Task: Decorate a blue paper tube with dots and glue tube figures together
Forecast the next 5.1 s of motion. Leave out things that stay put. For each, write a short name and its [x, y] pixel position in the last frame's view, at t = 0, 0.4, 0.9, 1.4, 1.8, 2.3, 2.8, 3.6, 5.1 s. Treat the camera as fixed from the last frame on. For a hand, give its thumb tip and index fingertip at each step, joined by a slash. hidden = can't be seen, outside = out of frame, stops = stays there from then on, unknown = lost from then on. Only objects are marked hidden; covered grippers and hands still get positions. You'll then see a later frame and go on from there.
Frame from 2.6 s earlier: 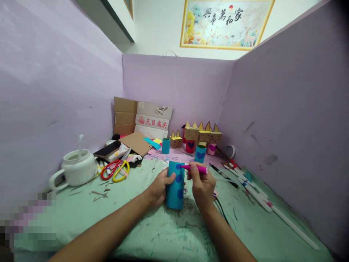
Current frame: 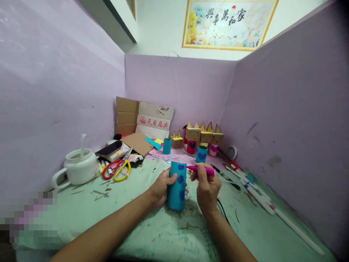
blue paper tube with dark dots: [177, 186] [177, 185] [177, 185] [177, 186] [177, 186] [177, 186] [176, 185] [176, 186] [171, 177]
pink marker: [201, 170] [195, 168] [193, 169] [195, 169] [196, 169] [193, 169] [198, 168] [196, 169] [197, 166]
left hand: [182, 173]/[182, 171] [182, 173]/[182, 169] [182, 173]/[183, 170] [182, 173]/[182, 170] [183, 173]/[182, 170] [182, 174]/[182, 170] [180, 172]/[180, 171] [180, 172]/[181, 170] [171, 164]/[173, 163]
right hand: [200, 164]/[193, 168] [192, 166]/[188, 166] [190, 166]/[187, 169] [192, 165]/[189, 168] [193, 165]/[190, 168] [191, 166]/[188, 168] [196, 164]/[192, 167] [194, 164]/[190, 166] [191, 163]/[189, 159]

